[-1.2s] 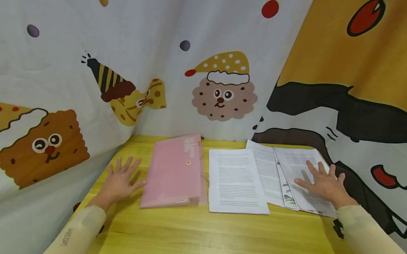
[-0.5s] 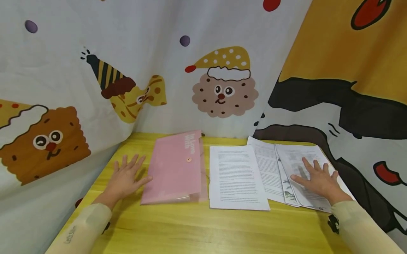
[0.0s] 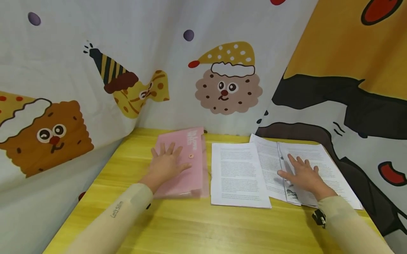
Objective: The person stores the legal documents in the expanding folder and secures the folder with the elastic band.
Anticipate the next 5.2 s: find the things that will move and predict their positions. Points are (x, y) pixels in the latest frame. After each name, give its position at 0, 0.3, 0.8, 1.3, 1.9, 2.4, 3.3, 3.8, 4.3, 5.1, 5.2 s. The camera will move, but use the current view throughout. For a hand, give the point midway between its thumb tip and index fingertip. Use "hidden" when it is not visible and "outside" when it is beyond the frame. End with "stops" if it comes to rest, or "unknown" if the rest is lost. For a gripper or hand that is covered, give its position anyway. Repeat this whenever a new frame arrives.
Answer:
pink expanding folder: (181, 164) (181, 164) (181, 164) (176, 164) (179, 166) (177, 166) (178, 167) (178, 167) (177, 167) (174, 170) (174, 170)
stack of printed documents: (238, 174) (238, 174) (238, 174) (238, 174) (238, 174) (238, 174) (233, 171) (233, 172) (234, 172) (235, 160) (233, 160)
left hand: (187, 156) (210, 157) (207, 162) (198, 154) (180, 144) (173, 148) (176, 156) (176, 156) (175, 154) stops
right hand: (287, 164) (277, 164) (272, 164) (271, 164) (270, 163) (268, 155) (249, 154) (243, 166) (244, 167) (249, 156) (247, 156)

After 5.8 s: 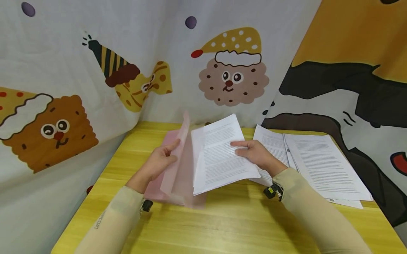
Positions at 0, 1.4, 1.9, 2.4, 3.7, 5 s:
pink expanding folder: (178, 165) (178, 165) (181, 167) (181, 167) (185, 170) (185, 168)
stack of printed documents: (221, 154) (198, 163) (195, 164) (196, 163) (195, 167) (197, 167)
left hand: (178, 150) (182, 150) (184, 150) (185, 151) (190, 153) (190, 153)
right hand: (234, 149) (213, 155) (209, 156) (209, 156) (204, 163) (307, 154)

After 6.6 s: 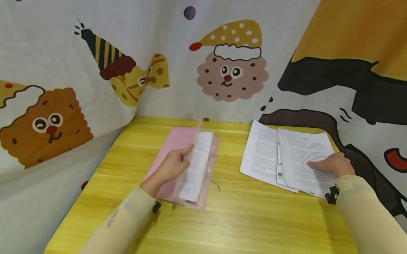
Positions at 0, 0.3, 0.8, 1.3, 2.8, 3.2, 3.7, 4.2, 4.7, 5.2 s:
stack of printed documents: (196, 166) (198, 166) (200, 171) (197, 186) (197, 161) (204, 161) stops
stack of printed documents: (307, 161) (306, 160) (301, 161) (301, 163) (254, 170) (232, 172) (232, 170) (228, 166) (224, 169) (222, 170)
left hand: (191, 153) (193, 154) (203, 159) (205, 162) (187, 142) (194, 141) (196, 142) stops
right hand: (326, 164) (330, 161) (318, 163) (315, 163) (258, 155) (239, 154) (242, 157) (237, 164) (238, 160) (228, 157)

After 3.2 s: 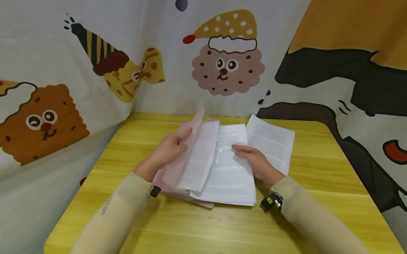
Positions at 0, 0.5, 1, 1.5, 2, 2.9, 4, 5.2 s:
pink expanding folder: (182, 161) (183, 161) (184, 160) (185, 159) (185, 160) (189, 162) (192, 166) (194, 164)
stack of printed documents: (200, 156) (200, 156) (201, 156) (202, 155) (202, 156) (203, 158) (206, 163) (206, 163)
stack of printed documents: (228, 167) (228, 165) (224, 161) (220, 164) (217, 165) (217, 167) (218, 168) hidden
left hand: (189, 137) (191, 137) (193, 137) (194, 136) (194, 137) (195, 137) (201, 143) (200, 144)
right hand: (235, 149) (238, 152) (233, 159) (234, 155) (224, 152) (219, 153) (222, 162) (293, 144)

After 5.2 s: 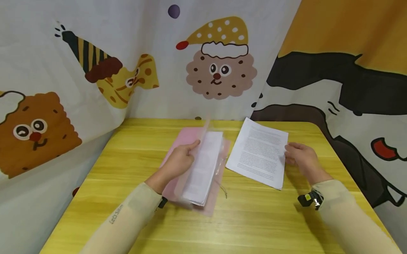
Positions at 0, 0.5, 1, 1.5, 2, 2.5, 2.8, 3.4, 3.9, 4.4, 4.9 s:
pink expanding folder: (191, 168) (188, 169) (188, 169) (185, 169) (184, 167) (182, 167) (182, 166) (183, 165) (182, 164) (179, 161) (180, 161)
stack of printed documents: (203, 167) (205, 173) (204, 173) (197, 165) (194, 165) (194, 165) (194, 163) (196, 161) (196, 162) (190, 158) (190, 157)
stack of printed documents: (259, 152) (259, 152) (257, 150) (267, 151) (279, 132) (264, 133) (253, 142) (247, 145) (258, 129) (255, 139) (290, 124)
left hand: (196, 148) (204, 156) (205, 156) (190, 145) (186, 143) (186, 143) (185, 142) (186, 141) (184, 141) (176, 138) (176, 138)
right hand: (287, 145) (290, 143) (280, 140) (278, 150) (287, 138) (272, 140) (263, 146) (255, 149) (263, 141) (263, 145) (293, 139)

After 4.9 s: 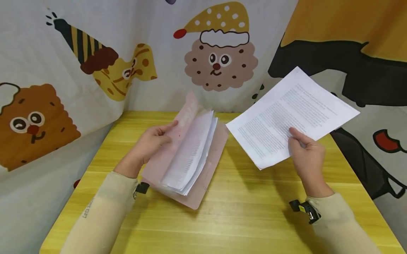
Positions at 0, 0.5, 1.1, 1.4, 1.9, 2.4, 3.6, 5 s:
pink expanding folder: (179, 155) (180, 155) (180, 154) (175, 152) (178, 154) (182, 156) (186, 156) (187, 160)
stack of printed documents: (189, 150) (191, 152) (195, 150) (191, 147) (194, 150) (197, 152) (198, 152) hidden
stack of printed documents: (290, 118) (260, 125) (223, 160) (228, 160) (225, 158) (222, 160) (214, 159) hidden
left hand: (175, 132) (178, 133) (182, 130) (178, 128) (182, 130) (186, 131) (188, 132) (198, 163)
right hand: (293, 132) (264, 136) (230, 160) (239, 159) (235, 154) (228, 155) (215, 156) (217, 141)

